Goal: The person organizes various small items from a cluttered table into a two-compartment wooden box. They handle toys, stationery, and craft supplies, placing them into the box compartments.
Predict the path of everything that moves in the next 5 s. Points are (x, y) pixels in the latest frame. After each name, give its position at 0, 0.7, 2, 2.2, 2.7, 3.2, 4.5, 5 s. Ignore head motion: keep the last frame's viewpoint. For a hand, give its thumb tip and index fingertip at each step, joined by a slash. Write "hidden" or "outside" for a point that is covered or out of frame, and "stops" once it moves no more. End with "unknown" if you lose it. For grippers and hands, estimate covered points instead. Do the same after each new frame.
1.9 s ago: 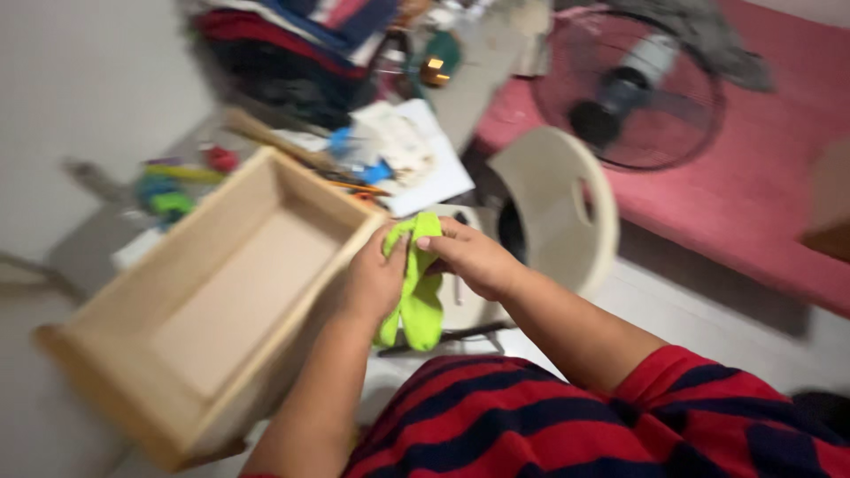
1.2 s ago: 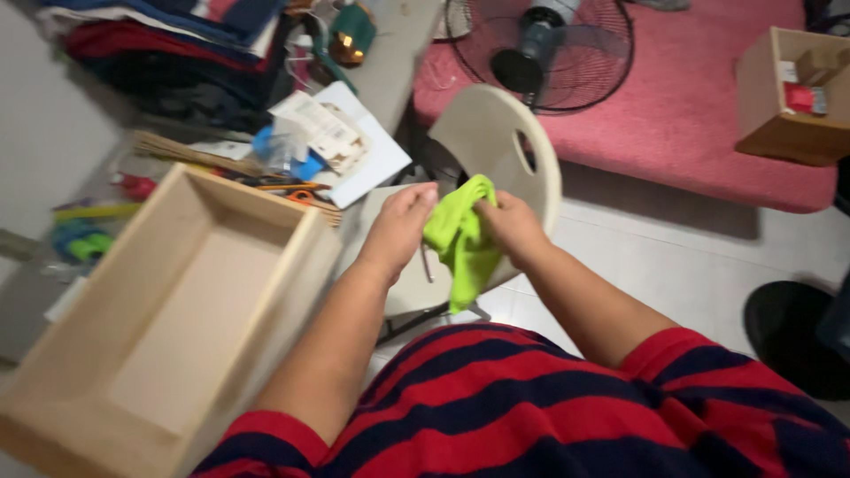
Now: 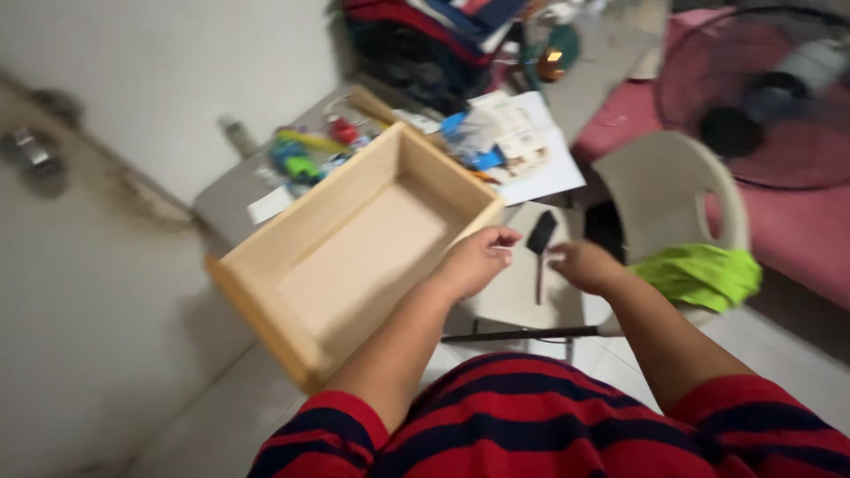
light wooden drawer: (356, 246) (356, 246) (815, 388) outside outside outside outside outside
left hand: (511, 257)/(518, 239) (366, 212)/(366, 194) (570, 346)/(591, 281) (668, 442)/(721, 373) outside/(818, 451) outside outside outside
right hand: (547, 266)/(549, 254) (444, 279)/(456, 265) outside outside outside outside outside outside

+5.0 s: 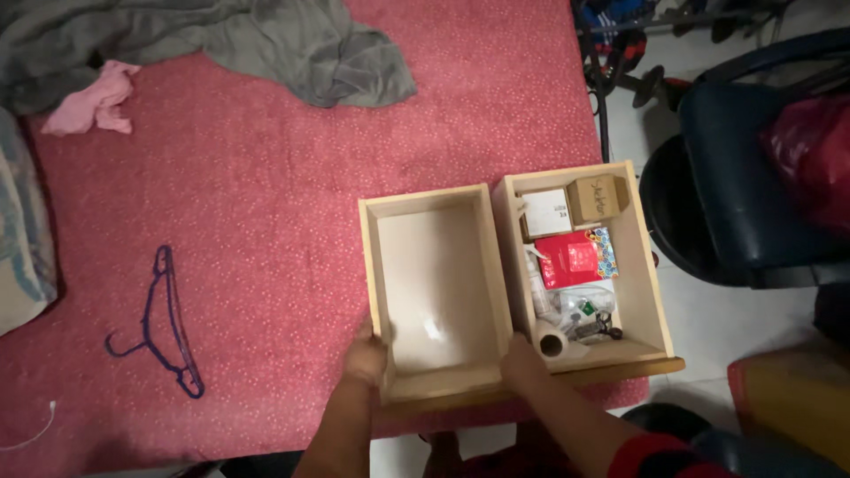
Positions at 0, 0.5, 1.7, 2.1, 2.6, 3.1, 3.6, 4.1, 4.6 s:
brown cardboard box labeled Skeleton: (596, 198) (596, 198) (596, 198) (609, 185) (604, 191) (606, 193) (618, 190) (572, 227) (465, 239)
left hand: (379, 337)/(379, 315) (377, 318)/(379, 310) (584, 298)/(597, 280) (601, 299)/(609, 291) (567, 315)/(568, 303) (571, 307)/(567, 296) (574, 302)/(567, 291) (515, 245)/(524, 238) (428, 254)/(440, 244)
right hand: (509, 354)/(514, 345) (514, 345)/(513, 339) (605, 228)/(624, 196) (594, 205)/(585, 176) (606, 213)/(582, 190) (609, 224)/(587, 188) (616, 208)/(593, 171) (591, 258)/(546, 224) (498, 264)/(452, 212)

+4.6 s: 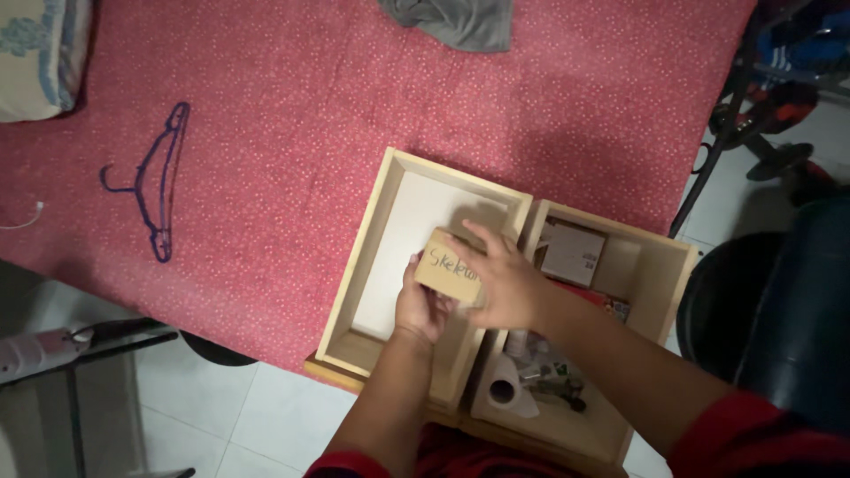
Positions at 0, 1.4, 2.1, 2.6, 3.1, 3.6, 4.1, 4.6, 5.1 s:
brown cardboard box labeled Skeleton: (453, 266) (493, 222) (486, 219) stops
small white-topped box: (572, 252) (587, 251) (626, 279) (407, 252) (421, 212) (430, 209) stops
red plastic packet: (584, 295) (584, 295) (584, 295) (584, 295) (584, 295) (584, 295) (572, 311) (580, 298) (575, 293)
left hand: (414, 254)/(436, 247) (497, 239)/(455, 230) (464, 277)/(445, 267) (382, 270)/(408, 262) (417, 228)/(411, 228) (412, 246)/(405, 243) (489, 316)/(497, 310) (553, 375)/(556, 365) (579, 332)/(563, 319)
right hand: (470, 315)/(447, 234) (548, 268)/(612, 236) (583, 300)/(657, 264) (415, 302)/(399, 239) (548, 279)/(552, 261) (587, 310)/(590, 287) (581, 349)/(586, 292) (585, 331)/(597, 286) (591, 324)/(592, 278)

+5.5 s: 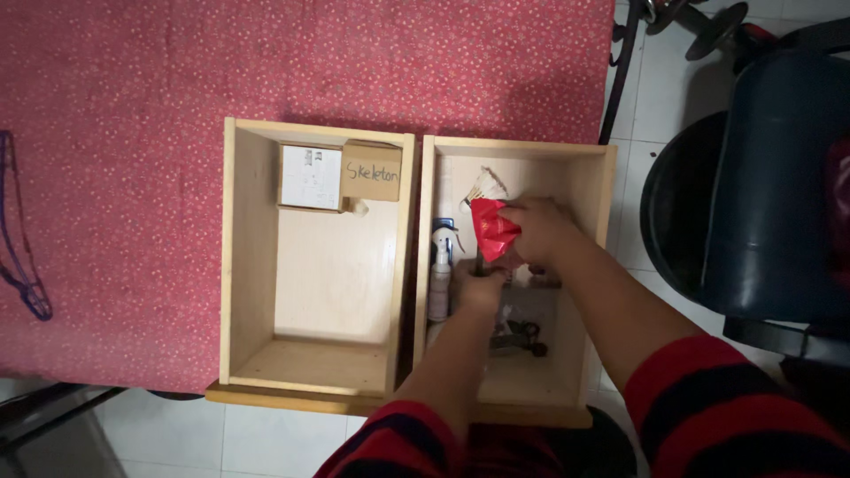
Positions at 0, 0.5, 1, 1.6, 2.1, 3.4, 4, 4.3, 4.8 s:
red plastic packet: (495, 228) (485, 236) (484, 256) (480, 263) (480, 263) hidden hidden hidden hidden
flat case with red picture cover: (515, 272) (461, 333) (403, 284) (289, 307) (291, 253) outside hidden hidden hidden
left hand: (504, 274)/(482, 268) (421, 321)/(413, 306) (362, 297)/(359, 285) (268, 315)/(262, 307) (328, 266)/(323, 267) outside outside outside outside
right hand: (508, 256)/(503, 213) (506, 247)/(484, 226) (485, 250)/(481, 228) (364, 325)/(346, 315) (350, 378)/(334, 346) outside outside outside outside

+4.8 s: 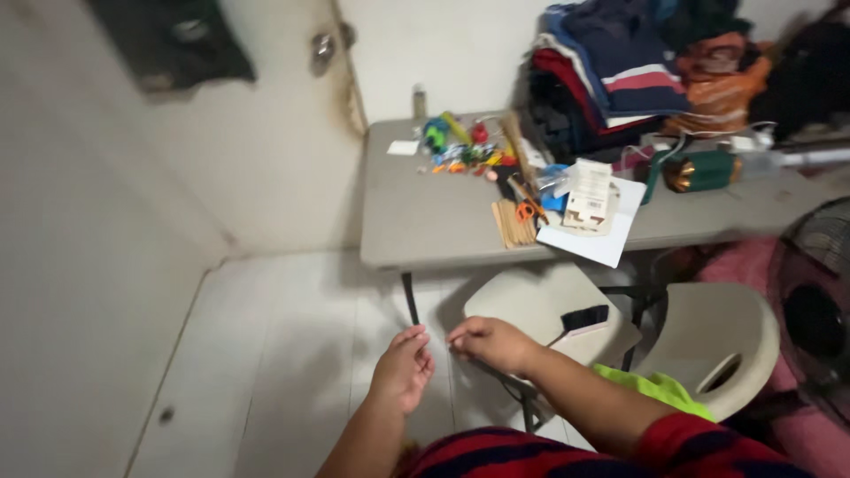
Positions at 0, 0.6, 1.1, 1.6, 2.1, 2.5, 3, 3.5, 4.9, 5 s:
folded white paper: hidden (437, 138) (437, 138) (437, 138) (437, 138) (442, 137) (432, 118) (423, 155) (428, 168) (430, 170)
left hand: (423, 335)/(421, 325) (465, 252)/(468, 249) (451, 212)/(454, 209) (450, 175)/(457, 166) (451, 170)/(454, 157) (448, 165)/(451, 166) (434, 138)/(434, 135) (420, 177)/(425, 177) (431, 178)/(436, 179) (439, 178)/(444, 178)
right hand: (462, 340)/(452, 338) (480, 264)/(477, 265) (479, 211)/(476, 214) (469, 202)/(468, 206) (466, 207)/(466, 212) (464, 203)/(464, 210) (456, 200)/(456, 206) (456, 169)/(453, 147) (461, 188)/(468, 190) (462, 182)/(467, 184)

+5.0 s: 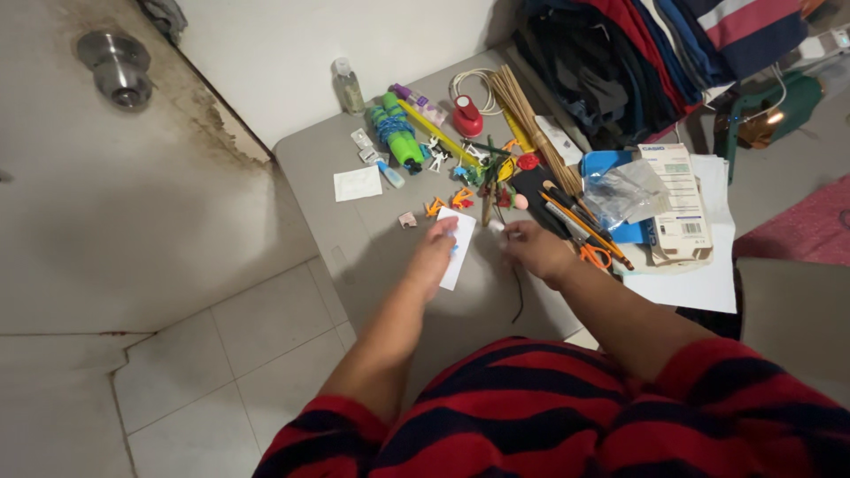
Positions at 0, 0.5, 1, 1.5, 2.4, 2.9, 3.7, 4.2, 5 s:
folded white paper: (454, 248) (452, 254) (452, 254) (465, 284) (476, 292) stops
blue toy figure: (453, 243) (453, 230) (453, 230) (472, 254) (506, 259) (528, 261) (512, 272) (511, 277) hidden
white toy figure: (498, 228) (493, 218) (493, 218) (493, 218) (508, 246) (514, 254) hidden hidden hidden
orange toy figure: (433, 207) (433, 207) (433, 207) (433, 207) (433, 207) (458, 228) (499, 263) (511, 258) (509, 298)
orange and red toy figure: (461, 198) (461, 198) (461, 198) (461, 198) (461, 198) (451, 211) (508, 265) (509, 271) (523, 293)
thin black cord: (515, 272) (515, 272) (515, 272) (520, 266) (498, 224) stops
left hand: (455, 237)/(456, 224) (441, 293)/(433, 250) (445, 248)/(446, 237) (462, 260)/(458, 256) (500, 248)/(494, 242) (441, 222)/(447, 207) (453, 231)/(453, 222) (495, 253)/(497, 242) (428, 197)/(433, 184)
right hand: (501, 246)/(502, 238) (503, 290)/(502, 285) (505, 290)/(506, 285) (502, 268)/(502, 269) (523, 251)/(520, 252) (519, 233)/(516, 251) (510, 232)/(493, 250) (522, 233)/(490, 249) (515, 278)/(500, 284)

